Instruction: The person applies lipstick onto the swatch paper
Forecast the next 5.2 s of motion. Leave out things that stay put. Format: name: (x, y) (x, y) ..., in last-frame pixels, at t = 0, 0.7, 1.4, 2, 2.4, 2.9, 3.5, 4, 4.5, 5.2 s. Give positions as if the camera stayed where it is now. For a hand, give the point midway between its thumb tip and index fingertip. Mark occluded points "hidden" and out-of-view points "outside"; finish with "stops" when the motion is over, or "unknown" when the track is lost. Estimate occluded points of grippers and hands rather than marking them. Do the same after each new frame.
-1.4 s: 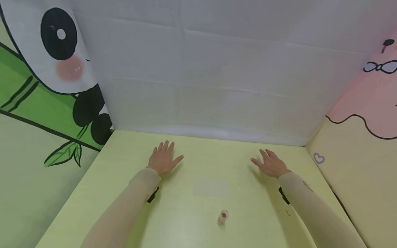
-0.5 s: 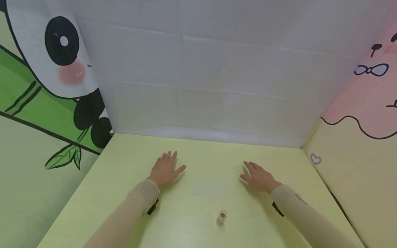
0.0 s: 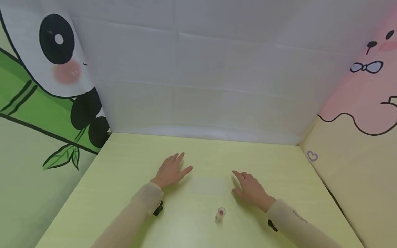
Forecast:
red lipstick in gold and pink tube: (220, 217) (220, 217) (220, 217) (222, 216) (221, 215) (222, 211) (220, 206) (218, 201) stops
clear lipstick cap: (221, 213) (221, 213) (221, 213) (223, 212) (223, 212) (223, 207) (220, 202) (218, 197) (217, 195) (216, 193)
left hand: (182, 160) (191, 171) (207, 186) (219, 201) (222, 211) (219, 210) (216, 205) (215, 200) (216, 198) (215, 196)
right hand: (227, 180) (228, 196) (219, 210) (213, 215) (212, 215) (211, 212) (211, 209) (208, 204) (208, 201) (208, 201)

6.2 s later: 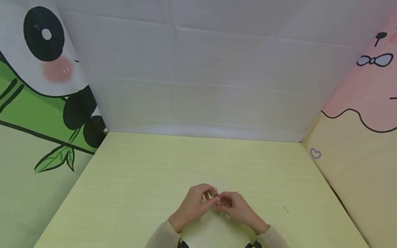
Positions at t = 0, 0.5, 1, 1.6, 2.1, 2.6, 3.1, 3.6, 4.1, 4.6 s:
red lipstick in gold and pink tube: (218, 200) (218, 200) (219, 199) (221, 198) (223, 197) (222, 195) stops
clear lipstick cap: (214, 192) (210, 190) (207, 190) (207, 193) (208, 195) (206, 195) (205, 197) (204, 200) (204, 201) (200, 208)
left hand: (213, 196) (208, 190) (204, 189) (203, 192) (203, 195) (203, 195) (202, 197) (199, 200) (199, 201) (202, 198)
right hand: (209, 203) (210, 203) (211, 202) (213, 200) (215, 200) (215, 198) stops

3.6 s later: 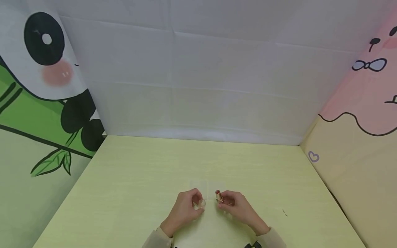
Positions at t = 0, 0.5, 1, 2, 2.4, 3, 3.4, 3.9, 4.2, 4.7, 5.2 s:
red lipstick in gold and pink tube: (220, 198) (219, 197) (219, 196) (212, 197) (211, 197) (207, 198) (206, 197) stops
clear lipstick cap: (202, 204) (201, 205) (196, 211) stops
left hand: (197, 204) (197, 205) (200, 202) (202, 196) (204, 195) (199, 195) (199, 193) stops
right hand: (211, 201) (211, 201) (211, 200) (205, 200) (204, 199) stops

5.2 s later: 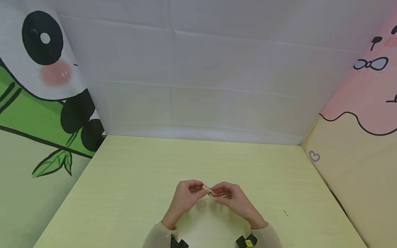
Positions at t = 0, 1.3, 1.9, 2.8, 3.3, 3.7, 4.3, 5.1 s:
red lipstick in gold and pink tube: (210, 192) (210, 192) (208, 191) (208, 189) (211, 184) (215, 182) (221, 180) (226, 179)
right hand: (207, 193) (207, 192) (206, 192) (207, 187) (210, 182) (215, 180) (220, 177) (224, 176)

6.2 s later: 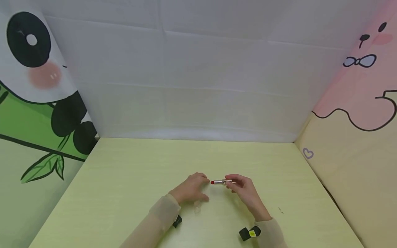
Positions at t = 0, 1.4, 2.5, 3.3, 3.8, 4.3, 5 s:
red lipstick in gold and pink tube: (221, 183) (223, 184) (223, 185) (223, 187) (223, 190) stops
right hand: (220, 179) (217, 183) (218, 184) (218, 185) (219, 188) stops

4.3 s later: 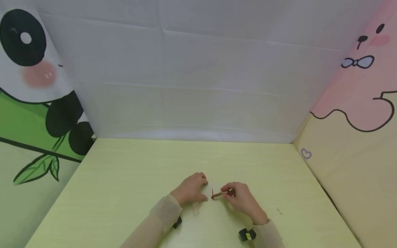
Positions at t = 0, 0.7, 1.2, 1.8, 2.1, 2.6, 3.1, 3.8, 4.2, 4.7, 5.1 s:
red lipstick in gold and pink tube: (221, 194) (222, 193) (221, 192) (222, 191) (222, 191) (222, 190) (220, 190) (214, 184) (206, 184) (202, 184) (201, 184)
left hand: (202, 191) (202, 191) (202, 191) (202, 190) (202, 189) (202, 188) (196, 185) (183, 188) stops
right hand: (216, 193) (217, 191) (217, 190) (218, 188) (218, 188) (218, 187) (216, 188) (209, 184) (201, 184) (197, 184) (195, 184)

